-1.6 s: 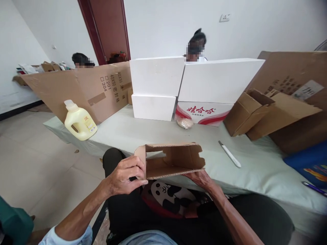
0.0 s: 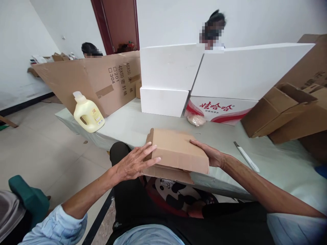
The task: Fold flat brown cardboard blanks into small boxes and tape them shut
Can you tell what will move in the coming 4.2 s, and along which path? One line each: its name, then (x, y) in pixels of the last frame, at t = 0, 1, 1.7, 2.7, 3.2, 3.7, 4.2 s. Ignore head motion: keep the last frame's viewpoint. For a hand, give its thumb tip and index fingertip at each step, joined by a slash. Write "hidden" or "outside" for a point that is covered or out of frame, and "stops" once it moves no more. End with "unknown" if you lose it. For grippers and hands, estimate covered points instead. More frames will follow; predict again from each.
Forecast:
small brown cardboard box: (177, 153) (163, 145) (168, 141) (170, 143) (161, 138) stops
strip of clear tape: hidden (167, 142) (169, 137) (173, 148) (209, 120) (201, 119) (198, 121)
left hand: (144, 168)/(159, 157) (149, 154)/(153, 130) (156, 140)/(155, 128) (155, 153)/(161, 132) (149, 145)/(152, 127) (149, 146)/(154, 128) (148, 146)/(155, 128)
right hand: (188, 140)/(184, 148) (173, 143)/(169, 136) (176, 141)/(169, 143) (182, 147)/(177, 149) (214, 116)/(213, 119) (204, 118)/(205, 120) (201, 118)/(201, 119)

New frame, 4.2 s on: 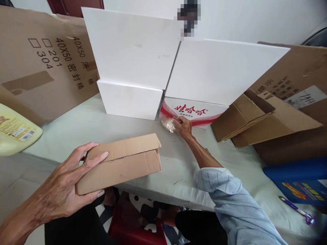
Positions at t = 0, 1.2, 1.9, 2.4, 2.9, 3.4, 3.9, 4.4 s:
small brown cardboard box: (120, 164) (120, 164) (120, 168) (119, 174) (105, 200) (113, 214) (102, 222) (130, 239)
left hand: (98, 181)/(107, 153) (97, 181)/(106, 154) (100, 184)/(106, 157) (102, 185)/(106, 153) (89, 196)/(82, 173) (87, 209)/(110, 178) (73, 218)/(102, 179) (99, 201)/(81, 162)

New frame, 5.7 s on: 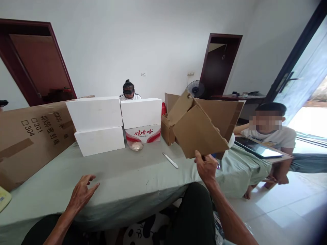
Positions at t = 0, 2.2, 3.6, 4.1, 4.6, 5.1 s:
small brown cardboard box: (202, 128) (182, 128) stops
left hand: (98, 182)/(96, 178) (95, 198)/(97, 193) (175, 229)/(174, 210) (168, 209)/(168, 198) (155, 204)/(157, 198) (121, 189)/(125, 186)
right hand: (195, 151)/(197, 160) (168, 160)/(172, 160) (172, 167)/(171, 165) (172, 167)/(172, 166) (171, 165)/(170, 162) (138, 160)/(139, 155)

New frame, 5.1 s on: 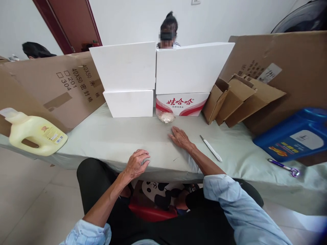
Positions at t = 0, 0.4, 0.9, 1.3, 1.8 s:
left hand: (148, 159)/(151, 158) (136, 152)/(139, 151) (138, 174)/(143, 170) (139, 173)/(142, 169) (113, 156)/(110, 149)
right hand: (167, 135)/(169, 129) (154, 164)/(149, 158) (159, 175)/(146, 174) (162, 164)/(147, 167) (152, 178)/(146, 181)

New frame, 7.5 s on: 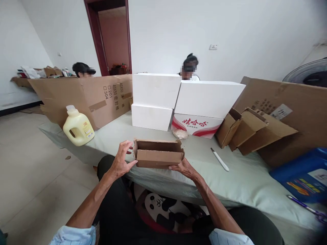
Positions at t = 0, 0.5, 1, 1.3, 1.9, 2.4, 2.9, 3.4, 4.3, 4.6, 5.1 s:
small brown cardboard box: (158, 154) (160, 156) (160, 153) (166, 157) (167, 160) (169, 159) (166, 154) (164, 158) (164, 160) stops
strip of clear tape: hidden hidden hidden hidden (160, 180) (165, 168) (168, 148) (167, 148) (167, 149) (166, 150) (166, 155)
left hand: (135, 159)/(133, 142) (141, 168)/(137, 142) (139, 164)/(141, 145) (145, 185)/(142, 147) (145, 170)/(153, 155) (145, 164)/(158, 149) (146, 161)/(155, 141) (151, 161)/(155, 141) (153, 171)/(157, 145) (153, 170)/(157, 144) (153, 170)/(156, 141)
right hand: (169, 165)/(169, 149) (168, 169)/(167, 159) (175, 170)/(173, 155) (185, 167)/(178, 167) (190, 170)/(180, 177) (196, 164)/(188, 173) (188, 160)/(191, 147) (173, 154)/(171, 143) (167, 154)/(165, 147) (167, 150)/(166, 149) (171, 150)/(169, 153)

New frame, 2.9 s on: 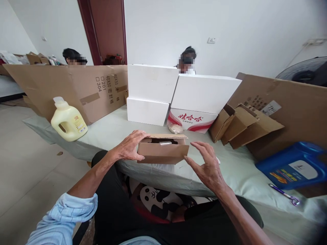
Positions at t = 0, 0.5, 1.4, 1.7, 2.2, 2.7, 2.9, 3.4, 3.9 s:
small brown cardboard box: (162, 149) (160, 153) (160, 155) (160, 155) (159, 156) (164, 157) (163, 158) (163, 156) (158, 151)
strip of clear tape: (165, 143) (163, 143) (164, 144) (163, 145) (162, 150) (165, 153) (166, 157) (169, 150) (183, 135)
left hand: (142, 156)/(152, 136) (147, 156)/(152, 136) (149, 166)/(153, 139) (149, 165)/(154, 139) (149, 165)/(153, 136) (150, 166)/(157, 142) (150, 167)/(157, 143) (151, 165)/(157, 143) (143, 158)/(150, 138)
right hand: (185, 154)/(188, 142) (170, 149)/(168, 138) (164, 149)/(162, 142) (164, 144)/(163, 144) (167, 145)/(166, 148) (170, 155)/(165, 156) (172, 159)/(167, 160) (176, 150)/(172, 152) (187, 133)/(190, 134)

